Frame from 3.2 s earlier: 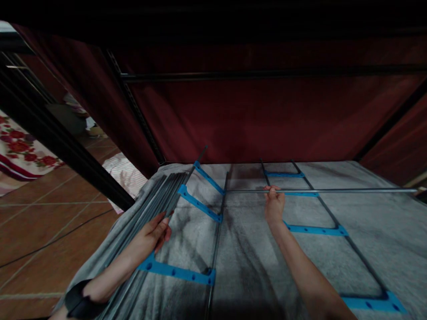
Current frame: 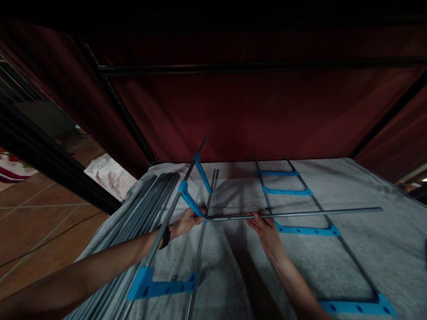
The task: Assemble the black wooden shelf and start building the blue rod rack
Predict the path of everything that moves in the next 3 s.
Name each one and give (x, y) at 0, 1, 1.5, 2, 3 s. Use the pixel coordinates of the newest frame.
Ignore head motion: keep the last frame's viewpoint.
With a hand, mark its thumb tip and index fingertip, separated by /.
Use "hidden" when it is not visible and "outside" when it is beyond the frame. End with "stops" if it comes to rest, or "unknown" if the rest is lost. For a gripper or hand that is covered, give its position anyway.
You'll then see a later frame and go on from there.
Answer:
rack side frame with blue brackets: (191, 203) (180, 207) (181, 205) (175, 209) (181, 215)
long gray metal rod: (292, 214) (296, 198) (287, 196) (278, 190) (270, 182)
left hand: (207, 219)/(205, 216) (200, 225)/(200, 220) (198, 200)/(199, 186) (202, 196)/(202, 190) (204, 192)/(201, 194)
right hand: (257, 215)/(255, 215) (246, 195)/(246, 195) (236, 192)/(236, 192) (232, 191)/(231, 191) (231, 186)/(232, 189)

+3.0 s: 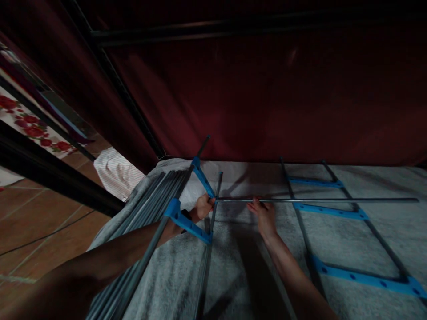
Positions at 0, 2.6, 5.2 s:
rack side frame with blue brackets: (189, 226) (202, 228) (175, 243)
long gray metal rod: (314, 200) (293, 215) (307, 221)
left hand: (218, 199)/(213, 201) (195, 220)/(198, 220) (206, 210)/(207, 213)
right hand: (254, 198)/(254, 200) (272, 216)/(266, 208) (212, 214)/(208, 215)

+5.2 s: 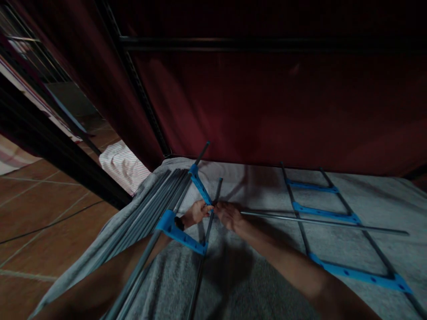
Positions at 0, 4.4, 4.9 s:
rack side frame with blue brackets: (183, 237) (168, 229) (168, 229)
rack side frame with blue brackets: (339, 242) (323, 233) (327, 233)
long gray metal rod: (307, 220) (252, 200) (252, 200)
right hand: (217, 212)/(213, 213) (380, 262)/(381, 251) (382, 260)/(387, 269)

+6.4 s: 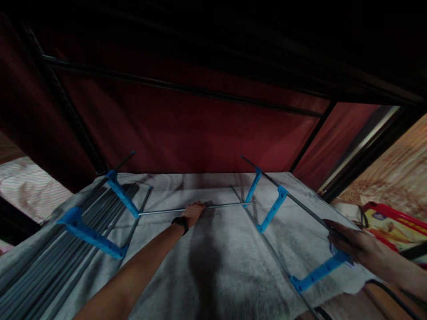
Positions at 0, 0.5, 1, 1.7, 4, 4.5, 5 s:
rack side frame with blue brackets: (287, 228) (291, 233) (295, 239) (288, 245) hidden (285, 242) (280, 234)
long gray metal rod: (196, 207) (197, 211) (195, 210) (190, 213) (184, 220) stops
left hand: (200, 210)/(206, 208) (201, 213)/(208, 210) (201, 213)/(207, 211) (198, 215)/(204, 212) (249, 210)/(248, 209) stops

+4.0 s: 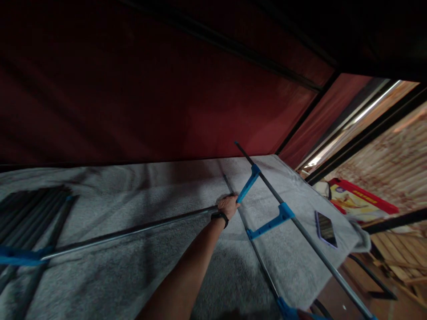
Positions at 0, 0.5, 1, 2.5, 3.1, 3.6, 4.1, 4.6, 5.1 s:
rack side frame with blue brackets: hidden (286, 245) (284, 242) (280, 249) (276, 251) (277, 250) (275, 244) (276, 246) (275, 242)
long gray metal rod: (157, 228) (156, 226) (156, 226) (144, 232) (140, 231) (145, 231) (150, 224) stops
left hand: (240, 205)/(239, 204) (239, 206)/(238, 204) (238, 206)/(238, 205) (231, 209)/(233, 207) (226, 214)/(228, 207) (196, 220)/(198, 219) (202, 214)/(202, 216) (203, 215)/(204, 216) (203, 215)/(204, 213)

